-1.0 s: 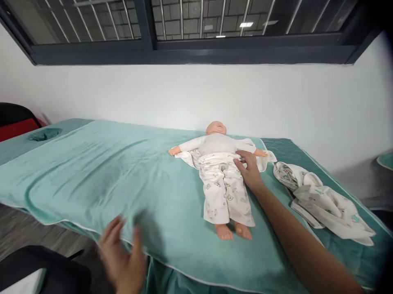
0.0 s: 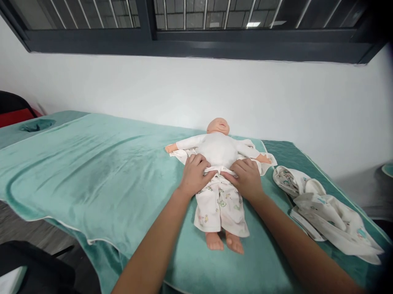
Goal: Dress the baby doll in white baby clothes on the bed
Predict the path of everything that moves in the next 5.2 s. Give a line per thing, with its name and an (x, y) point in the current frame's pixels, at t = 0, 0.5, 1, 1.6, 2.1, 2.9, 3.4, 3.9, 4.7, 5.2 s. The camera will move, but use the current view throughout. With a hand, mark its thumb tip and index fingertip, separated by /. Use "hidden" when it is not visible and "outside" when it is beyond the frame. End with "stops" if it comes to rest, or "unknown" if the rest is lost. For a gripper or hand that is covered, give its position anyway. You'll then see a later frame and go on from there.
white floral baby pants: (220, 201) (222, 204) (221, 201) (223, 199) (222, 201) (223, 198) (225, 204) (225, 207) (225, 205) (223, 185)
left hand: (216, 171)/(211, 169) (211, 172)/(208, 175) (195, 176)/(207, 167) (198, 176)/(206, 165) (198, 176)/(205, 171) (207, 172)/(209, 164) (211, 181)/(210, 188) (217, 186)/(214, 179) (220, 186)/(216, 183) (218, 166)/(217, 159)
right hand: (223, 173)/(230, 175) (225, 171)/(232, 171) (230, 168)/(237, 174) (238, 176)/(239, 169) (233, 178)/(241, 174) (233, 177)/(235, 166) (229, 175)/(233, 172) (231, 178)/(238, 177) (232, 175)/(237, 179) (227, 162)/(232, 161)

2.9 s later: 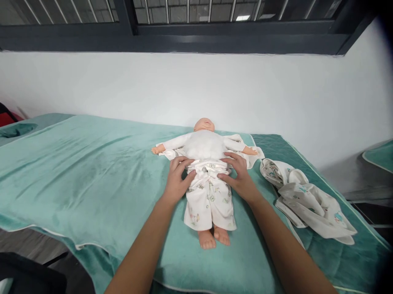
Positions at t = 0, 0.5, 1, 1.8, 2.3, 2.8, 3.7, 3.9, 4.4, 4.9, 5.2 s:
baby doll: (205, 147) (205, 147) (205, 147) (205, 147) (208, 141) (206, 147) (205, 160) stops
white floral baby pants: (209, 194) (211, 201) (211, 203) (210, 201) (208, 181) (210, 191) (210, 192) (210, 192) (215, 192) (214, 203) (211, 238)
left hand: (193, 170)/(195, 162) (196, 179)/(195, 186) (202, 183)/(200, 176) (205, 183)/(201, 180) (205, 163)/(204, 156) (207, 173)/(200, 177) (205, 181)/(198, 180) (207, 183)/(200, 180) (211, 229)/(214, 182) (207, 226)/(210, 189) (198, 240)/(204, 200)
right hand: (219, 173)/(221, 162) (216, 171)/(220, 168) (218, 174)/(224, 173) (218, 172)/(223, 175) (214, 158)/(219, 157) (218, 162)/(221, 164) (223, 190)/(229, 184) (225, 201)/(225, 182) (218, 197)/(222, 189) (222, 232)/(227, 215) (233, 277)/(227, 245)

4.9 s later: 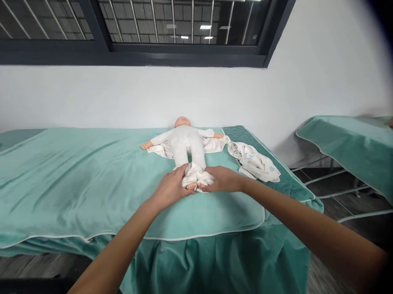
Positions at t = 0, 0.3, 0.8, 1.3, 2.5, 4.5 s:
baby doll: (185, 138) (185, 138) (185, 138) (185, 138) (185, 138) (126, 139)
white floral baby pants: (196, 176) (195, 191) (191, 216) (189, 200) (162, 160) (157, 179)
left hand: (193, 190)/(192, 166) (187, 196)/(188, 172) (163, 223)/(167, 206) (168, 208)/(172, 192) (153, 145)/(145, 134) (112, 139)/(112, 144)
right hand: (202, 189)/(205, 181) (206, 200)/(204, 191) (204, 195)/(226, 186) (199, 174)/(217, 171) (152, 92)/(154, 105) (142, 126)/(148, 129)

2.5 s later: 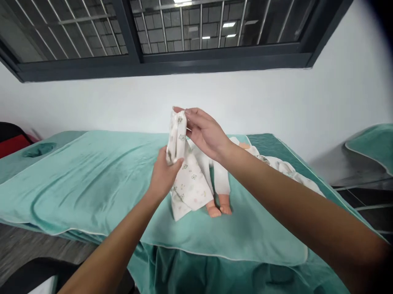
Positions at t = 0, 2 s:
baby doll: (206, 163) (150, 145)
white floral baby pants: (186, 171) (178, 188)
left hand: (180, 159)/(172, 146) (138, 144)/(138, 148)
right hand: (188, 110)/(187, 121) (165, 131)/(170, 133)

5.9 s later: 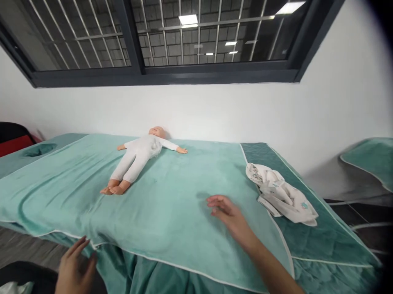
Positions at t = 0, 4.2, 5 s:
white baby shirt with teal print: (259, 174) (259, 174) (224, 190)
white baby pants with teal print: (289, 202) (289, 202) (262, 186)
left hand: (109, 246)/(103, 236) (207, 185)/(208, 181) (213, 171)/(213, 176)

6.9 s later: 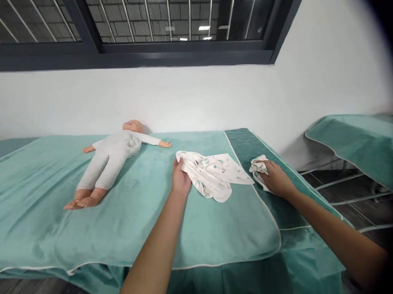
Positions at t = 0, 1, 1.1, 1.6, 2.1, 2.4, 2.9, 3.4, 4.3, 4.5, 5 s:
white baby shirt with teal print: (212, 173) (198, 185) (200, 187) (200, 193) (195, 191) (196, 186) (195, 175) (194, 169) (195, 172) stops
white baby pants with teal print: (260, 171) (272, 177) stops
left hand: (183, 158)/(182, 156) (127, 126)/(146, 113) (128, 134)/(141, 128) (166, 169)/(162, 169) (183, 175)/(184, 170) (182, 163)/(179, 156) (185, 155)/(176, 148) (185, 152)/(177, 144) (186, 156)/(187, 155) (165, 166)/(167, 162) (150, 164)/(153, 162)
right hand: (259, 172)/(256, 163) (263, 138)/(246, 139) (274, 138)/(252, 139) (239, 152)/(237, 152) (201, 172)/(201, 169) (207, 167)/(208, 157) (202, 158)/(210, 146) (200, 153)/(210, 145) (194, 161)/(190, 159) stops

